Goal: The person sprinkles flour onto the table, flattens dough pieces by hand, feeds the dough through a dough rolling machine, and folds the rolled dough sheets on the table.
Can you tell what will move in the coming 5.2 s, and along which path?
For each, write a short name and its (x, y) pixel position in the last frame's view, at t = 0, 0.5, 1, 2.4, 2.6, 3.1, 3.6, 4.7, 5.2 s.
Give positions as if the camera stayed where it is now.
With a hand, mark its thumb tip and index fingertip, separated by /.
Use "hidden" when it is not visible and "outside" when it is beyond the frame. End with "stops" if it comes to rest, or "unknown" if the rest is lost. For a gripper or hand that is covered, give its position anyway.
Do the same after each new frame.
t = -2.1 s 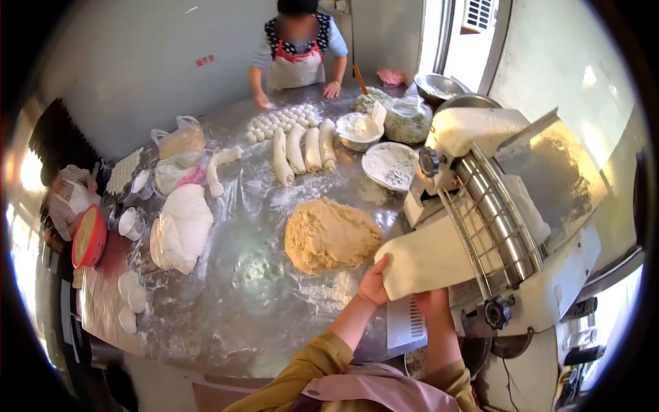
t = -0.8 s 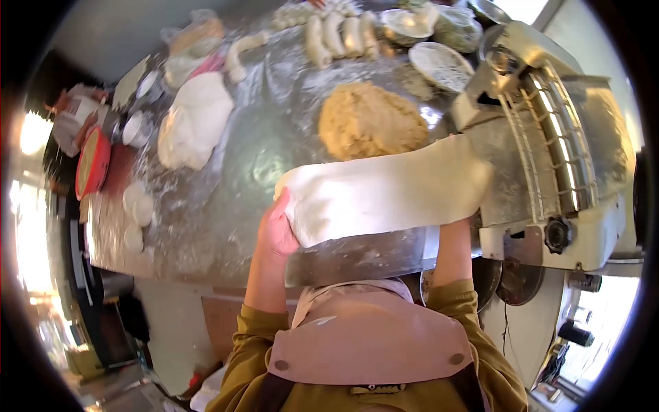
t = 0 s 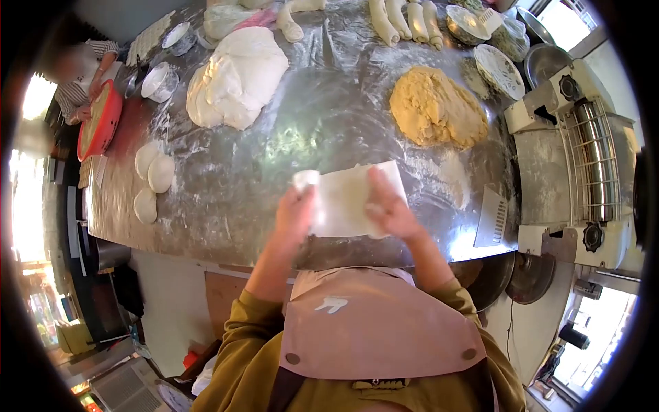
white dough piece: (346, 201) (369, 201) (372, 208) (367, 192) (369, 187) (364, 187) (467, 118) (613, 162) (611, 163)
left hand: (317, 191)/(318, 188) (370, 189)/(360, 159) (376, 199)/(361, 183) (349, 195)/(324, 176) (372, 201)/(353, 163) (373, 204)/(354, 164) (364, 212)/(343, 180) (483, 203)/(477, 175) (532, 185)/(527, 173)
right hand: (373, 209)/(372, 175) (406, 209)/(411, 194) (427, 184)/(444, 166) (387, 176)/(397, 184) (375, 180)/(390, 184) (373, 174)/(389, 166) (481, 96)/(496, 90) (628, 166)/(631, 161) unknown

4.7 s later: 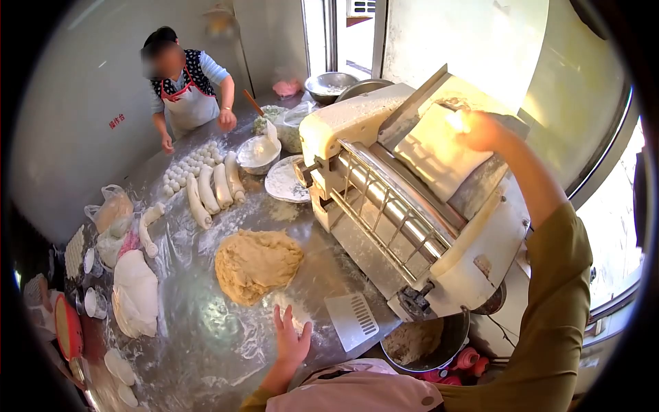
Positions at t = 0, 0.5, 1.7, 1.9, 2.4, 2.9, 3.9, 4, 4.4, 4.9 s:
white dough piece: (443, 149) (429, 164) (400, 197) (376, 230) (342, 254) (316, 269) (191, 376) (189, 378) (195, 378) (199, 376)
left hand: (309, 325)/(289, 308) (354, 273)/(349, 263) (354, 231)/(368, 222) (336, 246)/(351, 237) (299, 271)/(313, 262) (265, 289)/(280, 282) (189, 382)/(183, 376) (193, 385)/(181, 379) (189, 379)/(176, 372) (191, 374)/(176, 365)
right hand: (457, 133)/(462, 119) (534, 157)/(535, 140) (444, 337)/(443, 335) (412, 335)/(410, 337) (373, 258)/(360, 253) (387, 225)/(365, 212) (237, 342)/(237, 339) (233, 347)/(238, 338) (242, 349)/(250, 339) (246, 349)/(252, 342)

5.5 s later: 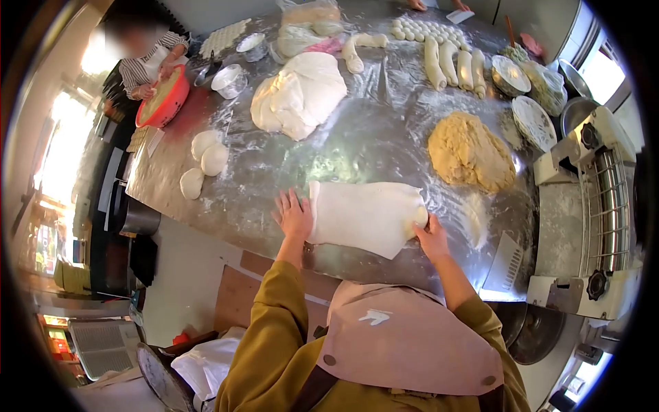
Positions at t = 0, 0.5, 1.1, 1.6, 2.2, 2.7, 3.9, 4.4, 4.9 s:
white dough piece: (367, 216) (371, 217) (406, 214) (412, 217) (385, 206) (385, 204) (385, 227) (379, 234) (405, 200)
left hand: (307, 200)/(292, 188) (321, 200)/(299, 190) (420, 224)/(403, 197) (417, 220)/(404, 194) (382, 222)/(379, 190) (373, 216)/(375, 193) (371, 234)/(368, 213) (362, 245)/(353, 225) (357, 202)/(349, 173)
right hand: (414, 224)/(419, 216) (415, 225)/(418, 218) (435, 209)/(418, 214) (435, 210)/(406, 211) (393, 215)/(389, 184) (393, 208)/(403, 199) (400, 230)/(404, 208) (393, 247)/(403, 224) (393, 229)/(420, 217)

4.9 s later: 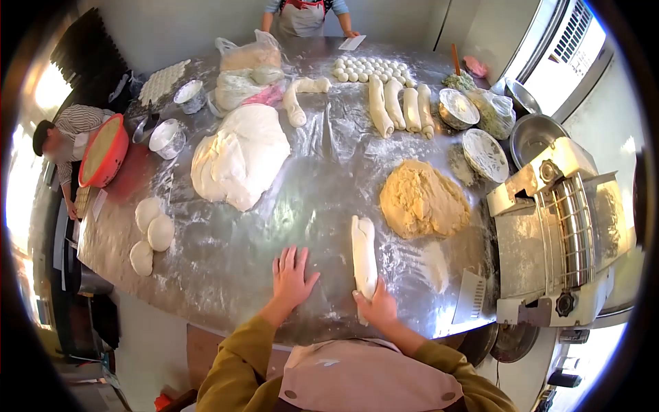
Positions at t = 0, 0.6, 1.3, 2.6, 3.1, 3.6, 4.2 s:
white dough piece: (364, 263) (355, 122) (358, 111) stops
white dough piece: (141, 259) (141, 259) (141, 259) (206, 277) (307, 286) (327, 296) (302, 280)
left hand: (316, 274)/(303, 247) (315, 269)/(303, 247) (308, 267)/(295, 245) (215, 282)/(211, 265) (322, 303)/(296, 264) (338, 311)/(334, 289) (311, 277)/(296, 260)
right hand: (356, 294)/(380, 276) (351, 132)/(367, 124) (302, 223)/(309, 202) (292, 243)/(297, 223) (366, 282)/(377, 263) (402, 288)/(421, 270) (370, 294)/(373, 271)

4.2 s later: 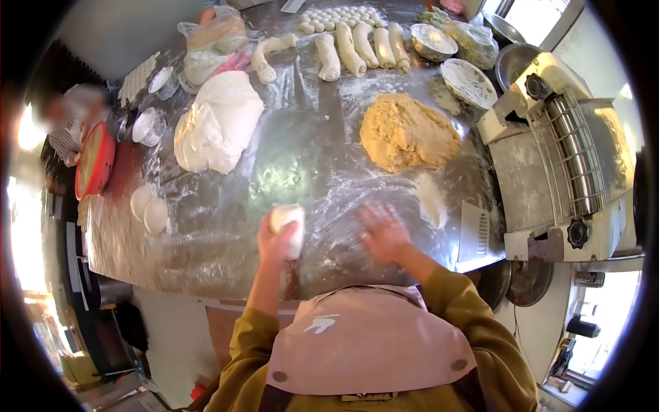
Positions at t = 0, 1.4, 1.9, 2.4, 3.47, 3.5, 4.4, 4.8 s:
white dough piece: (288, 229) (346, 210) (339, 217) (351, 218) (344, 217) (344, 218) (621, 129) (607, 159)
left hand: (295, 223)/(279, 209) (349, 217)/(330, 184) (357, 233)/(336, 210) (337, 217)/(319, 198) (348, 243)/(321, 213) (346, 246)/(319, 217) (340, 248)/(323, 224) (376, 251)/(355, 229)
right hand: (362, 235)/(362, 210) (347, 201)/(366, 188) (347, 224)/(360, 203) (342, 225)/(345, 209) (347, 227)/(362, 210) (345, 228)/(360, 210) (615, 105)/(614, 87) (614, 152)/(620, 145)

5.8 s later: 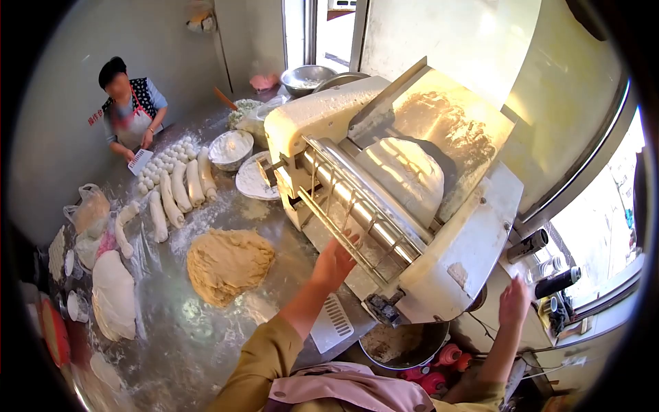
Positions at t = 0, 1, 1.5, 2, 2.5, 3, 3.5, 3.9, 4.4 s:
white dough piece: (402, 180) (341, 238) (308, 268) (266, 290) (198, 345) (175, 380) (151, 393) (159, 383) (175, 368)
left hand: (334, 233)/(351, 231) (311, 250)/(328, 240) (278, 272)/(293, 263) (233, 296)/(248, 286) (196, 333)/(210, 323) (182, 383)/(180, 377) (171, 374)/(168, 366) (187, 361)/(170, 347) (208, 359)/(193, 346)
right hand: (520, 277)/(518, 276) (366, 328)/(365, 335) (349, 261)/(333, 253) (359, 241)/(336, 227) (305, 279)/(275, 269) (245, 325)/(228, 323) (196, 369)/(196, 347) (238, 340)/(244, 330) (238, 326)/(245, 305)

